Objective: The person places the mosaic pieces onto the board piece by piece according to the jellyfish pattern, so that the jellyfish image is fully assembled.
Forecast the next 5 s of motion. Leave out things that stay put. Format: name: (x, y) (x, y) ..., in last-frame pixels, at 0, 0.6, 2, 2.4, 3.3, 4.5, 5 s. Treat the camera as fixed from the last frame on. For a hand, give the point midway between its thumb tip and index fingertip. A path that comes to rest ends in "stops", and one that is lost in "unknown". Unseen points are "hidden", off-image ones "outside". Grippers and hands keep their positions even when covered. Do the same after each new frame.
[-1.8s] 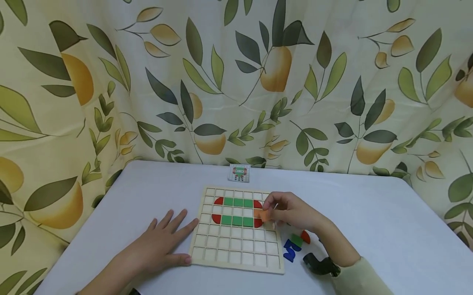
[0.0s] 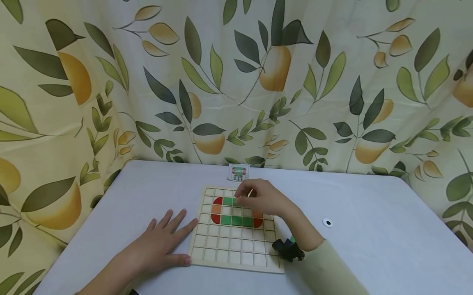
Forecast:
white round eye piece: (299, 214) (299, 214) (266, 201) (250, 207) (229, 206) (227, 210) (227, 210)
right hand: (245, 199) (291, 200) (274, 200) (259, 206) (238, 204) (245, 200) (305, 191)

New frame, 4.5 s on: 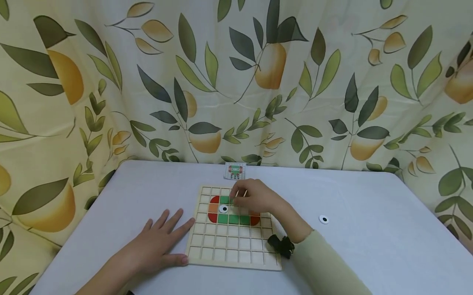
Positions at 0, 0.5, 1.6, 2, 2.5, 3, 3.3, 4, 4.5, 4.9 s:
white round eye piece: (324, 220) (324, 220) (303, 202) (284, 192) (263, 203) (251, 199) (245, 203) (244, 208) stops
right hand: (242, 199) (301, 189) (309, 202) (292, 189) (272, 199) (259, 196) (254, 198) (252, 206) (253, 206) (263, 195)

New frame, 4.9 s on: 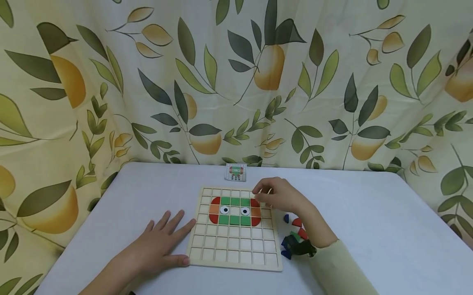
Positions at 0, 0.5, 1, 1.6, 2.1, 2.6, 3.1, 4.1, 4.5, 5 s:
green square tile: (295, 236) (295, 236) (291, 235) (286, 230) (267, 213) (250, 201) (242, 205) (234, 229) stops
right hand: (263, 196) (286, 202) (298, 235) (294, 227) (275, 209) (259, 199) (251, 203) (243, 228) (242, 230) (257, 210)

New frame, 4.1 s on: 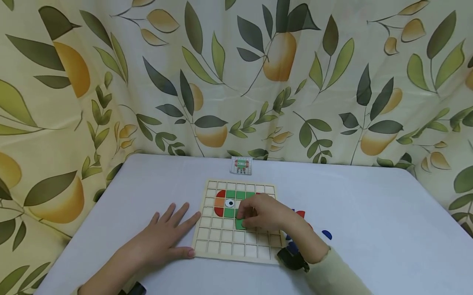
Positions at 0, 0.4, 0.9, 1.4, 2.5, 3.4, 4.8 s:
red quarter-circle tile: (300, 214) (300, 214) (300, 214) (300, 214) (274, 212) (252, 224) (251, 227)
right hand: (249, 223) (248, 225) (264, 205) (298, 204) (282, 211) (262, 223) (283, 214)

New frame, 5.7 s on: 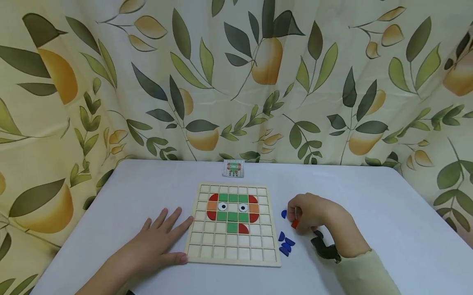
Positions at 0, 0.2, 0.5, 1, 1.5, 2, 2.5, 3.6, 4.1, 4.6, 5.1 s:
red quarter-circle tile: (295, 223) (296, 220) (294, 218) (285, 205) (266, 203) (256, 210) (231, 216) (222, 227) stops
blue semicircle tile: (284, 214) (284, 214) (284, 214) (284, 214) (284, 214) hidden hidden hidden (284, 213) (275, 209) (251, 228)
right hand: (305, 226) (305, 227) (301, 226) (288, 213) (271, 203) (263, 207) (238, 213) (251, 211) (291, 212) (282, 210) (257, 231)

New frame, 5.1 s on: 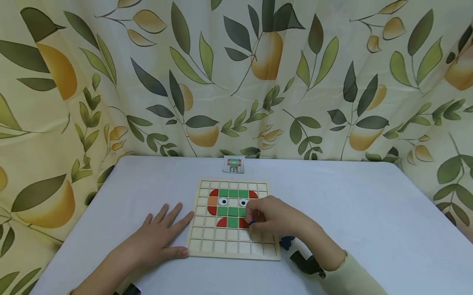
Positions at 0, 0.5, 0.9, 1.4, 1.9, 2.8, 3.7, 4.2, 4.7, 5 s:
blue semicircle tile: (251, 223) (244, 233) (243, 232) (242, 231) (242, 231) (246, 233) (246, 233) (246, 233) (246, 233) hidden
blue semicircle tile: (281, 231) (281, 231) (281, 231) (281, 231) (281, 231) (281, 231) (280, 221) (266, 222) (251, 224) (243, 243)
right hand: (257, 226) (251, 233) (251, 234) (251, 233) (253, 231) (282, 222) (288, 222) (287, 214) (261, 225) (253, 243)

